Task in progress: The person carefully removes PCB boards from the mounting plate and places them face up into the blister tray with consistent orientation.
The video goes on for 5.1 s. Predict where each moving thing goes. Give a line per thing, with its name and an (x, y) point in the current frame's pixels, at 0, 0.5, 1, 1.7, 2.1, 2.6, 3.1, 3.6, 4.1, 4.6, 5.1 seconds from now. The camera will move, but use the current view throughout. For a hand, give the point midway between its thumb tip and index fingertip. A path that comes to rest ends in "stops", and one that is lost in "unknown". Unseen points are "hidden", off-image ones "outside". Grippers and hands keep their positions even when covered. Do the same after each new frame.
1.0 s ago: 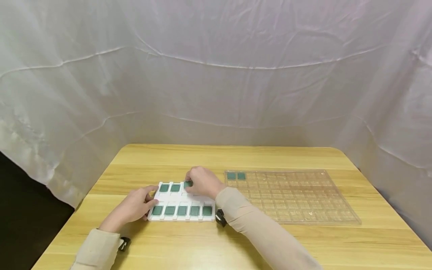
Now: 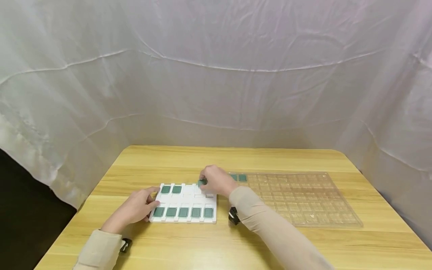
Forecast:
small green square PCB: (202, 183) (213, 178) (224, 175) (237, 173) (244, 175) (250, 176) (252, 177) (252, 178) hidden hidden hidden
right hand: (203, 186) (213, 182) (224, 176) (237, 174) (243, 174) (250, 177) (252, 178) (252, 178) (249, 177) (243, 175) (232, 174)

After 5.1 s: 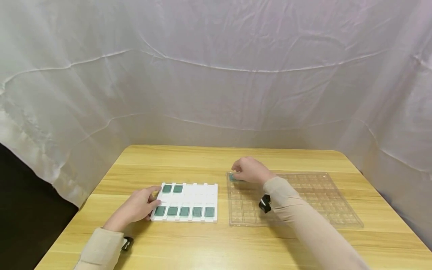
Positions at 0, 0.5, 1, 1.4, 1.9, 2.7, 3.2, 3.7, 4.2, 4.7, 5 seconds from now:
right hand: (233, 173) (218, 176) (202, 182) (191, 186) (183, 189) stops

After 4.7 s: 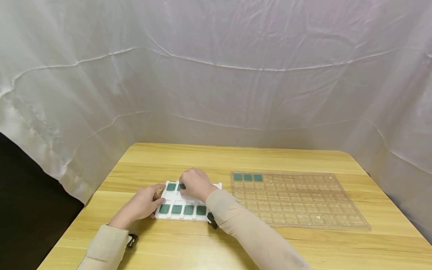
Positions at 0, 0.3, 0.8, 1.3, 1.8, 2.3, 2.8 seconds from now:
small green square PCB: (182, 187) (182, 187) (183, 185) (190, 183) (200, 180) (211, 178) (221, 176)
right hand: (186, 190) (186, 191) (185, 189) (191, 187) (200, 184) (210, 181) (219, 180)

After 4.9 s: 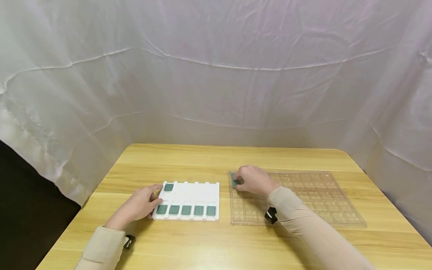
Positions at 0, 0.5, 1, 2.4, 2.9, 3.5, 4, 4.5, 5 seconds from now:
right hand: (236, 186) (236, 188) (236, 188) (194, 184) (181, 187) (173, 187) (171, 190) stops

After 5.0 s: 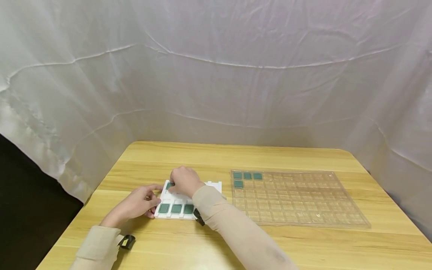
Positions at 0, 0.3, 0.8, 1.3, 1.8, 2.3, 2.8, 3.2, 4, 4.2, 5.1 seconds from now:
small green square PCB: (170, 186) (170, 186) (171, 186) (170, 186) (170, 185) (178, 182) (188, 178) (197, 175) (216, 173) (222, 173) (241, 177)
right hand: (173, 189) (173, 189) (175, 189) (174, 189) (173, 187) (180, 186) (190, 181) (198, 179) (215, 178) (221, 178) (240, 180)

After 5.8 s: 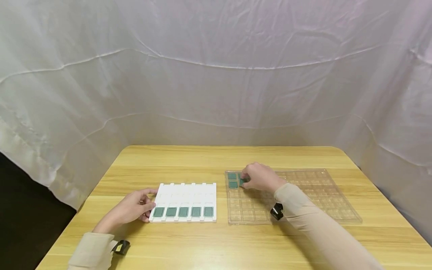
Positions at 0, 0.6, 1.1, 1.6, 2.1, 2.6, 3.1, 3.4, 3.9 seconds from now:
right hand: (243, 185) (243, 185) (244, 186) (243, 185) (242, 186) (237, 187) (228, 191) (223, 195) (217, 206)

